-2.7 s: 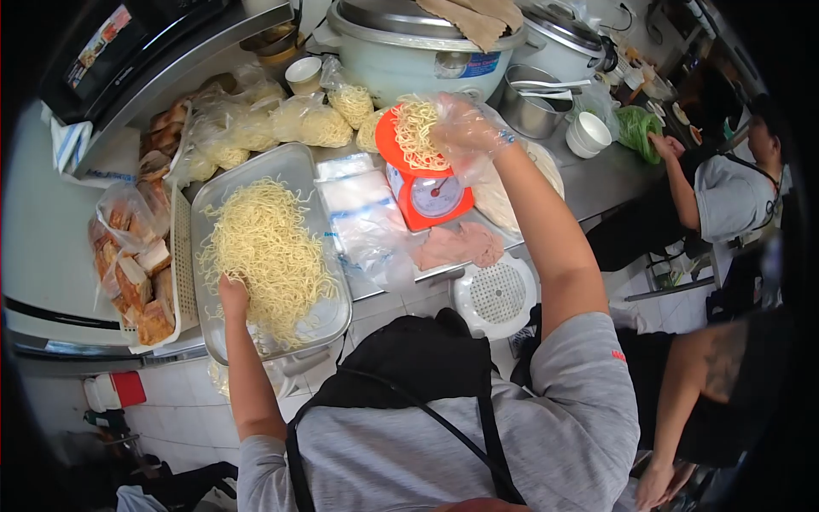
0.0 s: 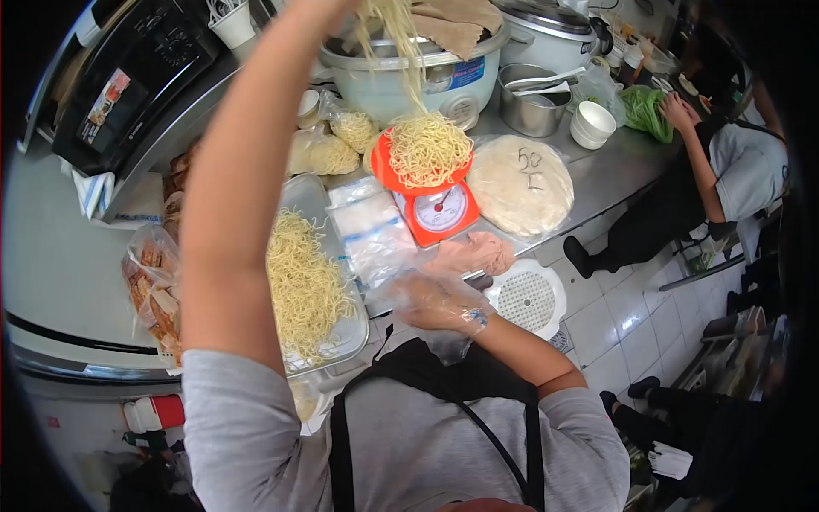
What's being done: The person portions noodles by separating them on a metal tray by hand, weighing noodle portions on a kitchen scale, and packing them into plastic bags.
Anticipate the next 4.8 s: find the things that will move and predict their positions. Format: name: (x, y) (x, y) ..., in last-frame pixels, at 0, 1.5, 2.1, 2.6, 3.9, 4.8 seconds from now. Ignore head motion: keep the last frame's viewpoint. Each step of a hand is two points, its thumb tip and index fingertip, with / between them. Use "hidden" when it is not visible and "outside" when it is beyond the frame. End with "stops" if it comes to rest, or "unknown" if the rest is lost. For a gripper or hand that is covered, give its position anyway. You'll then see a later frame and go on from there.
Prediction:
clear plastic bag: (435, 302) (511, 273) (524, 272) (526, 259) (537, 174) (502, 251)
small bunch of yellow noodles: (394, 38) (420, 139) hidden hidden hidden hidden
left hand: outside (390, 184)/(381, 140) (340, 294)/(329, 275) (236, 259)/(246, 262) (316, 188)/(308, 179) (88, 142)/(101, 148)
right hand: (400, 311)/(385, 292) (476, 273)/(461, 252) (496, 266)/(484, 246) (497, 253)/(492, 238) (513, 175)/(518, 105) (475, 250)/(477, 215)

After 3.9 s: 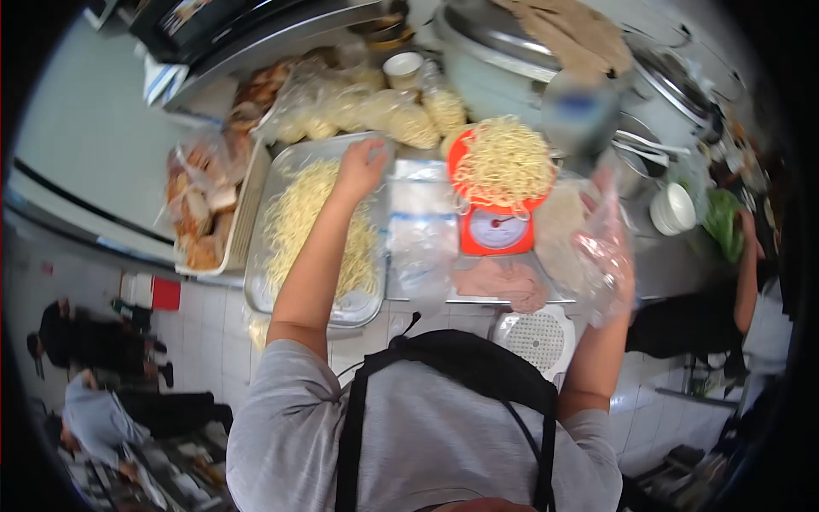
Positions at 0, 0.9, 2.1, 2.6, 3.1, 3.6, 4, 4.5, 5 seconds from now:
clear plastic bag: (604, 250) (536, 295) (537, 298) (584, 277) (515, 178) (523, 171) (519, 161) (496, 163) (492, 171)
portion of yellow noodles: (507, 163) (507, 163) (507, 163) (507, 163) (514, 155) (514, 158) (506, 174) (496, 178) (491, 172)
small bunch of yellow noodles: hidden (192, 93) (492, 56) (508, 148) hidden hidden hidden hidden hidden
left hand: (385, 156)/(380, 143) (160, 40)/(173, 48) outside (504, 128)/(490, 103) (480, 123)/(504, 139) (511, 180)/(516, 154) (500, 150)/(501, 141) (487, 140)/(481, 138) (475, 152)/(472, 148)
right hand: (582, 242)/(618, 168) (512, 282)/(529, 249) (511, 296)/(521, 266) (556, 280)/(606, 227) (485, 186)/(511, 130) (504, 157)/(507, 144) (488, 175)/(491, 157) (487, 170)/(486, 166) (494, 180)/(493, 158)

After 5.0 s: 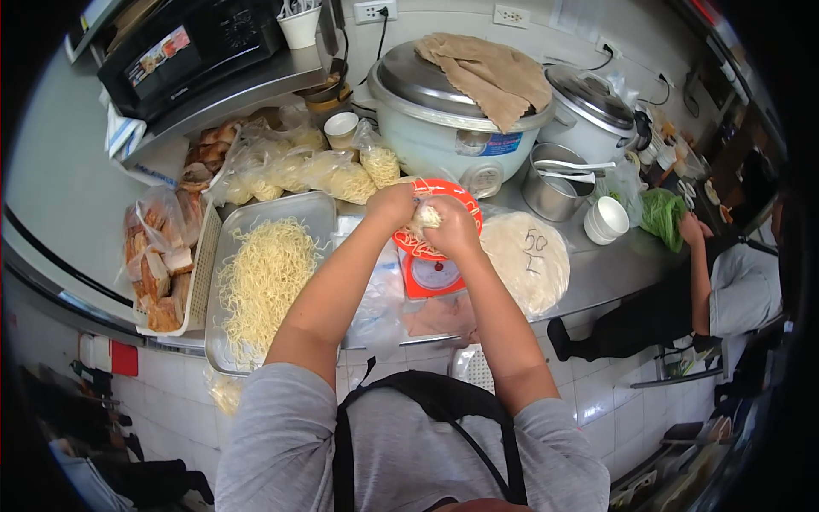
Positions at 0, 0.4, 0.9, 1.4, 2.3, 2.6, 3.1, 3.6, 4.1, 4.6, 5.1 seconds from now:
clear plastic bag: (426, 218) (447, 191) (427, 196) (379, 195) (210, 281) (232, 272) (264, 121) (253, 150) hidden hidden hidden
clear plastic bag: hidden hidden hidden hidden hidden hidden hidden hidden (335, 291) (335, 291) (260, 295)
portion of yellow noodles: (426, 219) (443, 198) (428, 196) (380, 190) (214, 283) (235, 278) (264, 121) (254, 152) hidden hidden hidden
left hand: (410, 203)/(407, 199) (409, 218)/(400, 212) (415, 225)/(409, 226) (382, 222)/(379, 228) (190, 274)/(195, 281) (198, 271)/(207, 275) (198, 323)/(203, 323) (194, 317)/(200, 316) (254, 293)/(259, 290) (364, 312)/(364, 299) (226, 242)/(232, 244)
right hand: (428, 226)/(426, 207) (449, 183)/(471, 158) (433, 233)/(458, 199) (388, 211)/(384, 215) (188, 266)/(191, 217) (241, 269)/(252, 249) (264, 126)/(269, 118) (250, 171)/(260, 153) (445, 337)/(450, 311) (444, 330)/(452, 316) (305, 342)/(300, 302)

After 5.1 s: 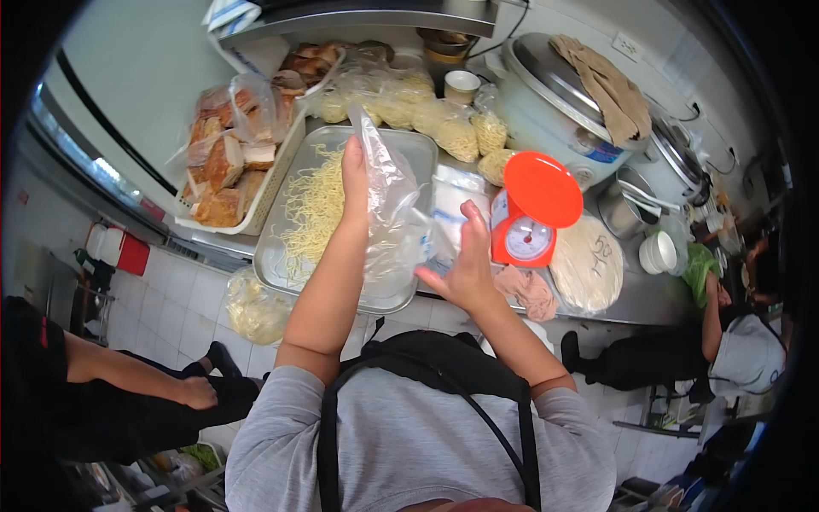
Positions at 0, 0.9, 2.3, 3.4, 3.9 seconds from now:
clear plastic bag: (388, 205) (322, 219) (350, 211) (355, 61) (357, 187)
portion of yellow noodles: hidden hidden hidden (308, 101) (337, 192)
left hand: (368, 139)/(375, 143) (268, 214)/(267, 217) (380, 277)/(385, 253) (275, 263)/(265, 248) (276, 263)/(267, 249)
right hand: (419, 267)/(463, 219) (369, 218)/(372, 218) (362, 179)/(348, 181) (312, 58)/(323, 45) (345, 181)/(353, 166)

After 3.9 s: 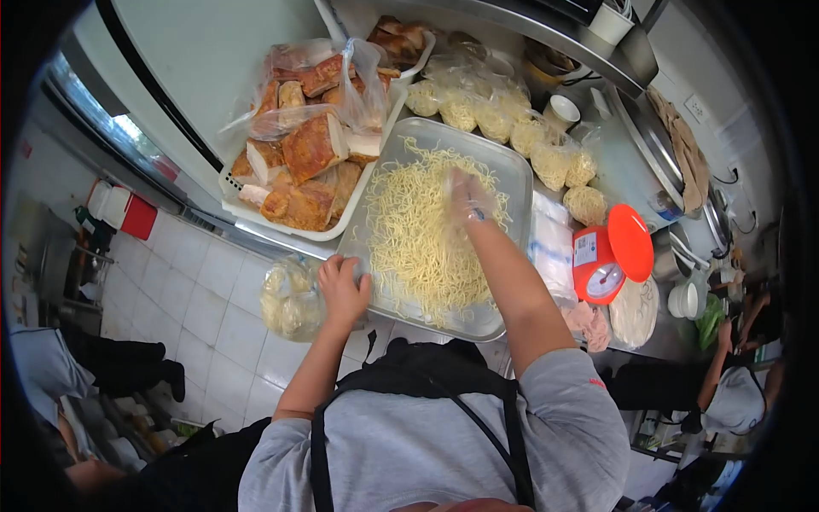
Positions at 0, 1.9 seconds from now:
portion of yellow noodles: (442, 205) (723, 190)
left hand: (365, 278)/(356, 260) (396, 238)/(391, 224)

